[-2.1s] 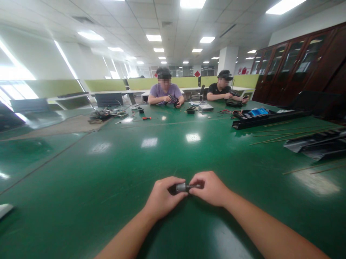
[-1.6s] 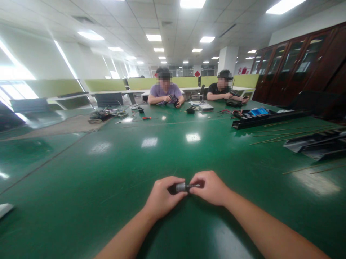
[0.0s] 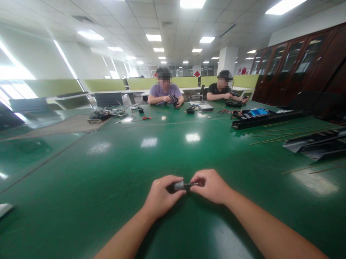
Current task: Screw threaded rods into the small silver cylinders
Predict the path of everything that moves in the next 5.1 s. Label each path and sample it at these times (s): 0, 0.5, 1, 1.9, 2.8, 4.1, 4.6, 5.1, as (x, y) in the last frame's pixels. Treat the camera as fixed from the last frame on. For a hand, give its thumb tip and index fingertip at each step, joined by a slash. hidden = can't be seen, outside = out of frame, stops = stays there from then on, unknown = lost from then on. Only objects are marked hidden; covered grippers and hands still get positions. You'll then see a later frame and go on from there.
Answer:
silver cylinder with threaded rod: (182, 186) (182, 185) (182, 184) (180, 183) (181, 182) (103, 193) hidden hidden
left hand: (183, 191)/(184, 181) (184, 190)/(183, 180) (182, 189)/(182, 180) (182, 188)/(181, 178) (181, 187)/(181, 178) (124, 192)/(120, 184) unknown
right hand: (193, 188)/(191, 187) (194, 187)/(193, 186) (195, 186)/(194, 185) (196, 185)/(195, 183) (197, 184)/(196, 183) (198, 181)/(197, 179) (196, 188)/(194, 184) (202, 214)/(194, 202)

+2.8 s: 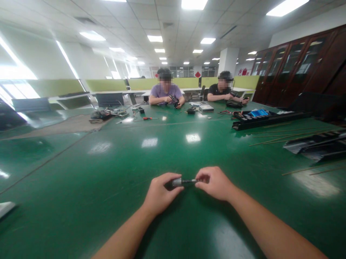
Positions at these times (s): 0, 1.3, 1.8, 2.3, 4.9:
silver cylinder with threaded rod: (181, 182) (104, 192) hidden hidden hidden
left hand: (181, 187)/(182, 178) (126, 191)/(121, 183) unknown
right hand: (197, 184)/(196, 183) (198, 181)/(197, 179) (196, 188)/(195, 184) (203, 213)/(194, 202) (198, 213)/(183, 200)

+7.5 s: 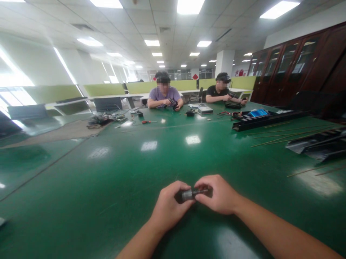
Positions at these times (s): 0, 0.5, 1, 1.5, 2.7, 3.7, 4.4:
left hand: (191, 199)/(190, 193) (192, 200)/(191, 193) (191, 197)/(190, 190) (191, 197)/(190, 190) (191, 196)/(189, 189) (188, 194)/(187, 186) (187, 193)/(186, 185)
right hand: (197, 198)/(195, 192) (196, 198)/(194, 197) (197, 196)/(195, 195) (197, 195)/(195, 194) (198, 195)/(196, 194) (198, 193)/(198, 191) (199, 191)/(199, 191)

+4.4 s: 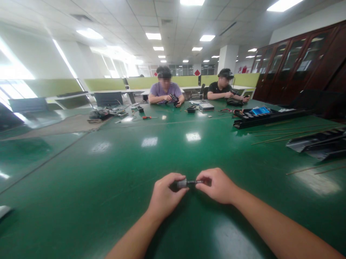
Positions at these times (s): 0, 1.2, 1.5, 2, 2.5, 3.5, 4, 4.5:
silver cylinder with threaded rod: (185, 183) (184, 181) (184, 182) (183, 181) (183, 181) (125, 189) hidden hidden
left hand: (186, 188)/(185, 180) (185, 187)/(184, 179) (185, 187)/(184, 178) (184, 186)/(183, 177) (184, 185)/(183, 177) (134, 192)/(129, 184) unknown
right hand: (198, 186)/(197, 186) (199, 184)/(198, 184) (199, 184)/(199, 184) (200, 183)/(199, 182) (200, 183)/(200, 183) (201, 178)/(200, 176) (200, 181)/(199, 178) (202, 200)/(194, 194)

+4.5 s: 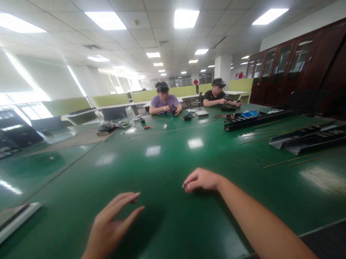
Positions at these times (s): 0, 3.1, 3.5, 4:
silver cylinder with threaded rod: hidden (101, 190) (181, 174) (182, 181)
left hand: (148, 208)/(148, 193) (116, 188)/(108, 186) (182, 178)/(184, 172) (182, 185)/(184, 173)
right hand: (187, 190)/(183, 187) (191, 193)/(182, 181) (192, 181)/(189, 169) (195, 186)/(185, 175)

